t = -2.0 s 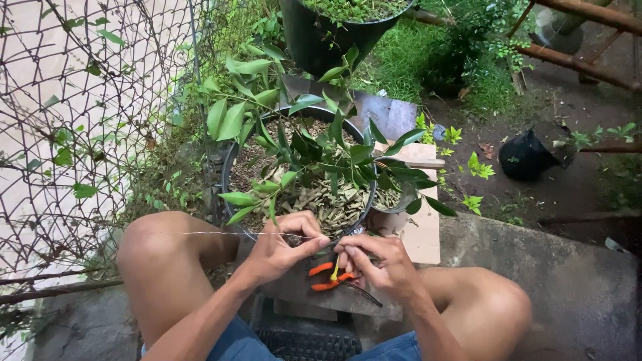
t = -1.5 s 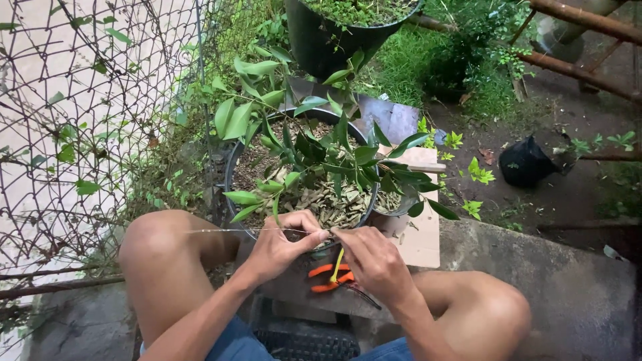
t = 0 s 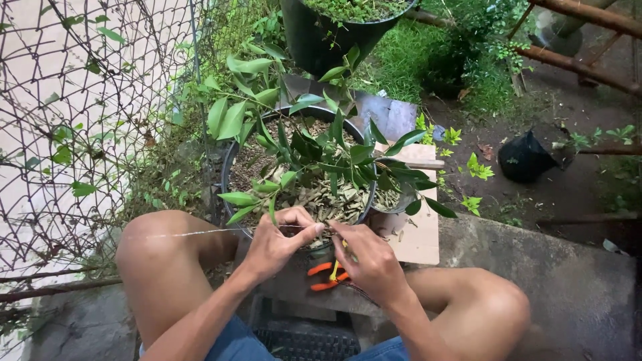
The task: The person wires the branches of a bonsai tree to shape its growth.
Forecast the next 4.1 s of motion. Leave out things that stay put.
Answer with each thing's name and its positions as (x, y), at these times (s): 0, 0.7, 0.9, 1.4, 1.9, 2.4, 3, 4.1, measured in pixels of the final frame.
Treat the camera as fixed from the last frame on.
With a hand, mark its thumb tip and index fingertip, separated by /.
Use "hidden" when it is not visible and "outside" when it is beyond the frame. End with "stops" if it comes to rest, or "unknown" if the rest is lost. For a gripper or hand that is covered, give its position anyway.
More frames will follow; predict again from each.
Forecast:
thin silver wire: (233, 231) (235, 236) (231, 236) (234, 239) (232, 240) (233, 236) (228, 240) (256, 296)
left hand: (320, 231)/(314, 239) (322, 233)/(313, 241) (322, 232)/(313, 241) (322, 234)/(313, 242) (321, 233)/(311, 243) (323, 234)/(311, 245) (323, 237)/(317, 239) (325, 243)/(317, 246)

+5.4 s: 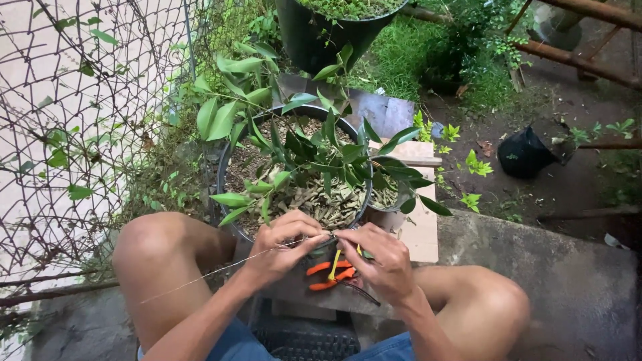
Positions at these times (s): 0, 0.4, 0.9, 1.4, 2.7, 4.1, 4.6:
thin silver wire: (238, 263) (239, 249) (237, 240) (234, 228) (229, 271) (221, 262) (240, 225)

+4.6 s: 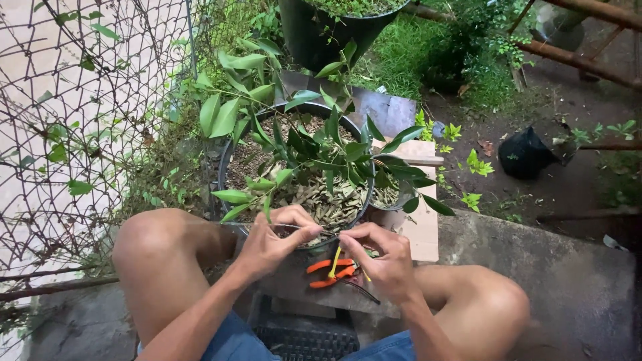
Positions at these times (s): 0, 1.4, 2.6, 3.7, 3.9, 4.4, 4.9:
thin silver wire: (241, 224) (241, 229) (241, 225) (222, 228) (232, 221) (231, 220) (224, 215)
right hand: (345, 245)/(344, 238) (346, 244)/(338, 234) (350, 246)/(337, 235) (345, 237)/(337, 222) (344, 236)/(339, 222) (343, 240)/(337, 226) (344, 243)/(336, 227)

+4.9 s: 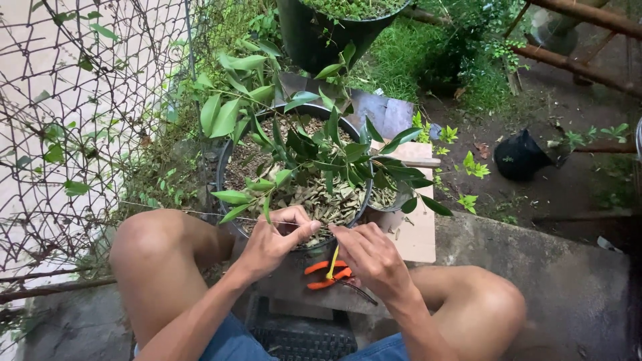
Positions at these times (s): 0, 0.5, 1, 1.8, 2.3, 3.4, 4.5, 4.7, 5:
thin silver wire: (223, 215) (224, 217) (225, 216) (237, 221) (236, 220) (231, 207) (233, 222) stops
left hand: (315, 227)/(307, 240) (313, 225)/(305, 239) (314, 227)/(303, 243) (321, 237)/(326, 234) (321, 235)/(323, 236) stops

